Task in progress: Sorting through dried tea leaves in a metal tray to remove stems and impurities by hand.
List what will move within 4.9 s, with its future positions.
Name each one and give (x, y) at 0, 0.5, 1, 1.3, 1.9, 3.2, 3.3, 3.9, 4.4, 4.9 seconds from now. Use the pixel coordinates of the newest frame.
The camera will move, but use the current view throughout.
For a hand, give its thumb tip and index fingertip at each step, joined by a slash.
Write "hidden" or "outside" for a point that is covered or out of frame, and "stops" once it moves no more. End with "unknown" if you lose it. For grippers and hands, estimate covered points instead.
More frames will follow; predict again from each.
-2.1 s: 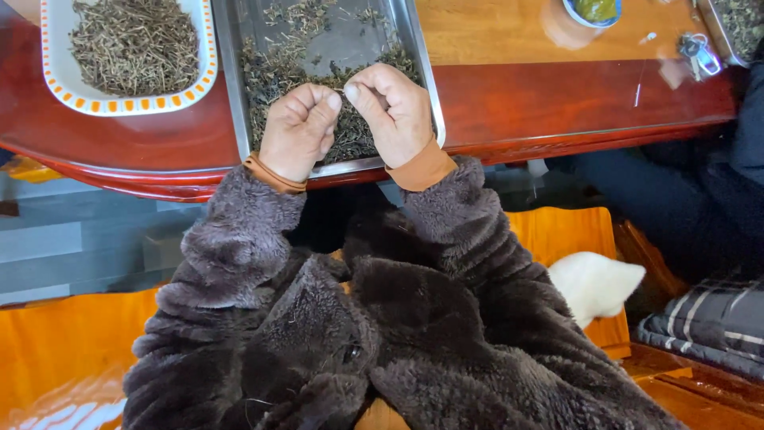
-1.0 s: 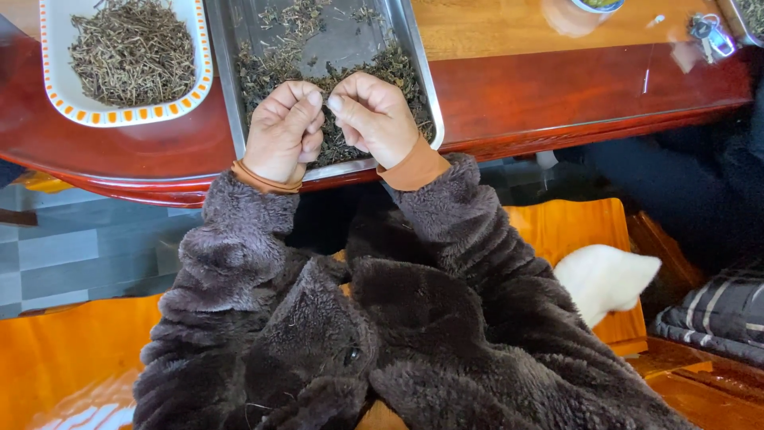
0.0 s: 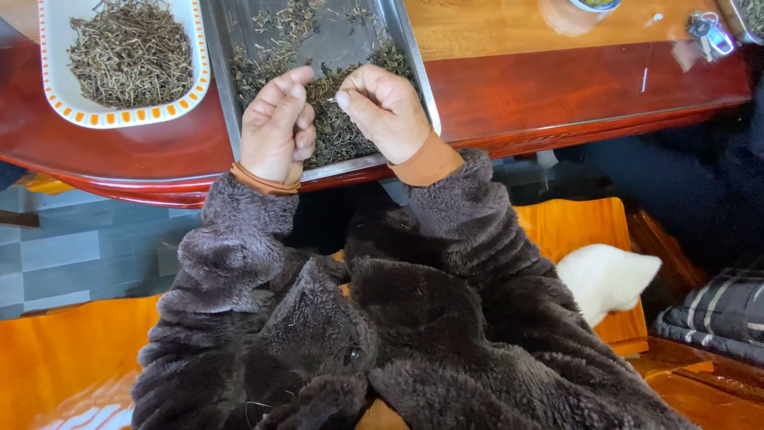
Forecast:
small bunch of tea stems: hidden (307, 127) (323, 121) (285, 102) hidden hidden hidden hidden hidden hidden
left hand: (300, 87)/(310, 68) (283, 76)/(313, 94) (283, 77)/(321, 69) (243, 58)/(286, 47) (307, 70)/(301, 62) (329, 124)/(323, 109) (328, 119)/(321, 105) (310, 95)/(306, 98) (304, 93)/(306, 90) (280, 79)/(275, 64)
right hand: (338, 93)/(345, 106) (284, 86)/(301, 112) (340, 29)/(278, 82) (415, 22)/(337, 40) (405, 65)/(395, 66) (400, 71)/(395, 74) (400, 70)/(394, 72) (349, 95)/(346, 95) (337, 86)/(339, 96) (405, 47)/(408, 45)

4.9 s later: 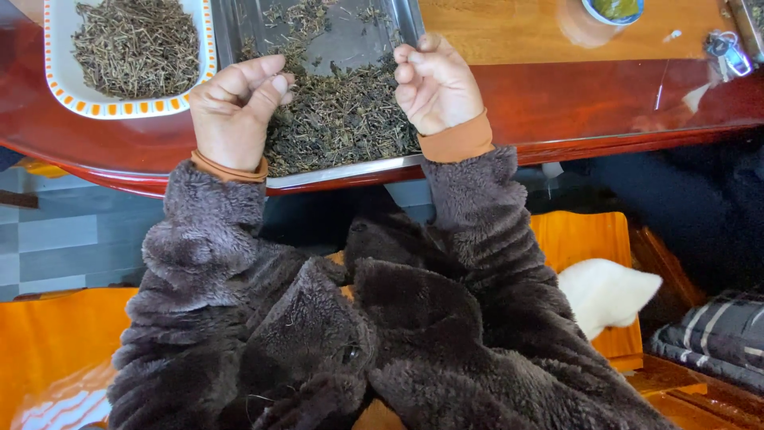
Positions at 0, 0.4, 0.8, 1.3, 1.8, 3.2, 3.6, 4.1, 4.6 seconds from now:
left hand: (284, 78)/(280, 61) (277, 81)/(283, 67) (275, 84)/(285, 67) (278, 87)/(279, 70) (286, 90)/(283, 79) (282, 87)/(284, 76) (280, 87)/(277, 78) (281, 91)/(279, 82) (277, 88)/(278, 72)
right hand: (416, 51)/(419, 49) (351, 99)/(361, 106) (362, 96)/(364, 106) (359, 102)/(362, 111) (369, 74)/(370, 85) (368, 71)/(363, 74) (337, 103)/(346, 113) (346, 72)/(351, 79) (365, 58)/(361, 37)

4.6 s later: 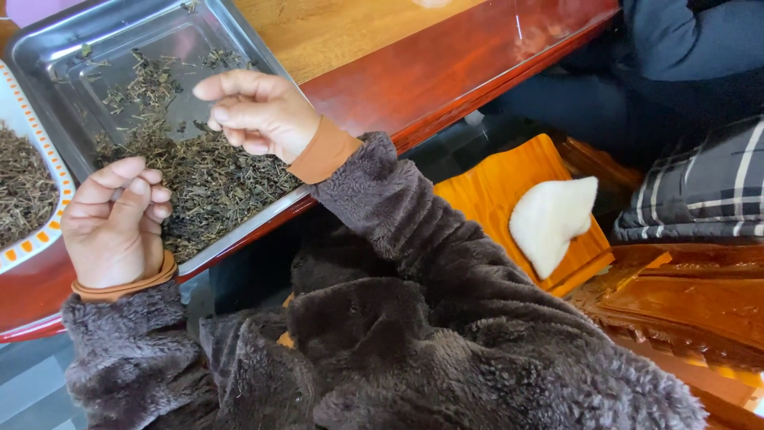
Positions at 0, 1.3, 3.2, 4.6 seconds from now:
metal tray of dried tea leaves: (161, 121) (161, 121) (185, 127) (169, 129)
left hand: (143, 180)/(136, 163) (122, 184)/(131, 168) outside (117, 152)/(108, 143)
right hand: (217, 115)/(202, 98) (208, 163)/(217, 174) (236, 53)/(236, 37) (319, 163)/(312, 165)

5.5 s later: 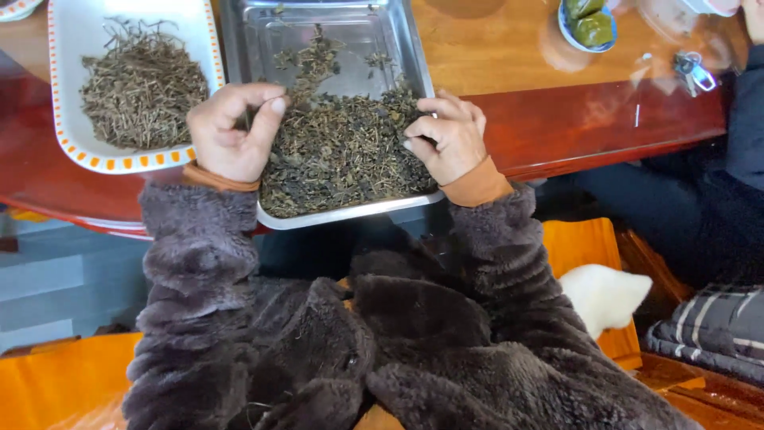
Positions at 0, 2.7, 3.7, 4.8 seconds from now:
left hand: (281, 98)/(283, 91) outside/(212, 401) (380, 149)/(372, 140) (313, 114)/(324, 96)
right hand: (407, 142)/(409, 138) (406, 136)/(408, 130) (423, 133)/(423, 137) (373, 116)/(381, 121)

